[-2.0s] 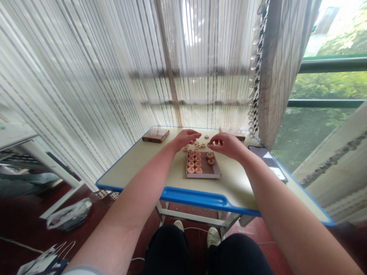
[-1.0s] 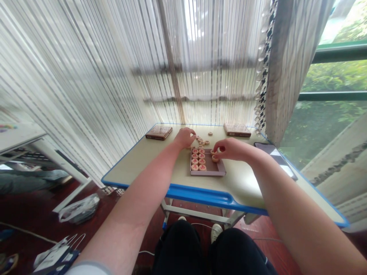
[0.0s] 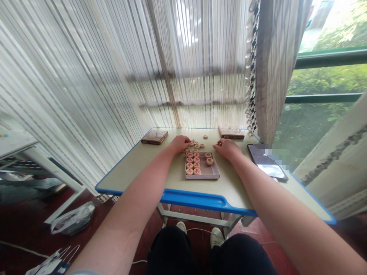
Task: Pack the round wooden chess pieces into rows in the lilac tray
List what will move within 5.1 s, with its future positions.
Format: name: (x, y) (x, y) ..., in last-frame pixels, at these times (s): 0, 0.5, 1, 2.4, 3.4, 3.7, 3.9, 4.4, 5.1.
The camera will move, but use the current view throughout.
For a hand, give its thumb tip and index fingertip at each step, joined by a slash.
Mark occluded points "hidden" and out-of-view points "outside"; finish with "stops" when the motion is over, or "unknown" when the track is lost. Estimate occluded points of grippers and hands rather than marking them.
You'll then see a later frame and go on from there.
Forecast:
round wooden chess piece: (209, 160) (209, 160) (208, 164) (210, 165) stops
round wooden chess piece: hidden hidden hidden hidden hidden hidden hidden (192, 143) (198, 137)
left hand: (190, 144)/(191, 143) (190, 144)/(191, 143) (191, 145)/(191, 144) (191, 145)/(192, 145) (191, 143)/(194, 141) (196, 147)/(198, 146) (193, 147)/(195, 146) (194, 147)/(192, 146) (200, 138)/(200, 135)
right hand: (215, 145)/(219, 144) (213, 146)/(211, 141) (209, 170)/(203, 167) (211, 167)/(205, 165) (212, 155)/(207, 154) (218, 145)/(214, 144) (217, 145)/(214, 144) (219, 149)/(217, 145) (209, 142)/(206, 138)

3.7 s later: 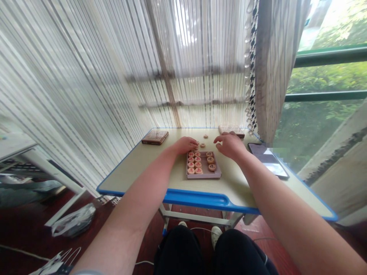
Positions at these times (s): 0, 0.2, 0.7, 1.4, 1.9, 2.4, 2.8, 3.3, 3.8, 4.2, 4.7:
round wooden chess piece: hidden hidden (193, 143) (198, 137) (203, 139) (207, 140) (212, 160) (211, 165) stops
left hand: (197, 147)/(199, 146) (194, 147)/(196, 146) (195, 147)/(193, 146) (201, 138)/(200, 135) (203, 138)/(202, 138) (205, 139)/(205, 140) (191, 142)/(190, 139) (190, 141)/(190, 139) (190, 141)/(190, 140) (189, 142)/(188, 140) (187, 142)/(188, 141)
right hand: (219, 145)/(215, 144) (218, 145)/(215, 144) (220, 149)/(217, 145) (210, 142)/(207, 138) (207, 142)/(205, 138) (208, 143)/(208, 138) (215, 164)/(215, 158) (216, 169)/(215, 164) (214, 166)/(211, 162) (214, 150)/(209, 149) (218, 145)/(217, 143)

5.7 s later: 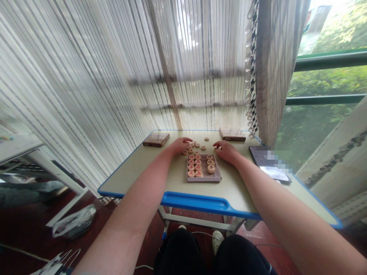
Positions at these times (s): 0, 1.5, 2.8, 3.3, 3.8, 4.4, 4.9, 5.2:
round wooden chess piece: hidden (190, 150) (207, 145) (211, 172) (214, 174) hidden hidden hidden
left hand: (190, 145)/(193, 142) (188, 153)/(187, 150) (195, 138)/(194, 136) (184, 148)/(181, 143) (184, 151)/(182, 145) (183, 154)/(182, 148) stops
right hand: (216, 149)/(213, 147) (215, 149)/(213, 147) (208, 149)/(207, 144) (212, 176)/(211, 170) (213, 180)/(212, 174) (211, 178)/(208, 175) stops

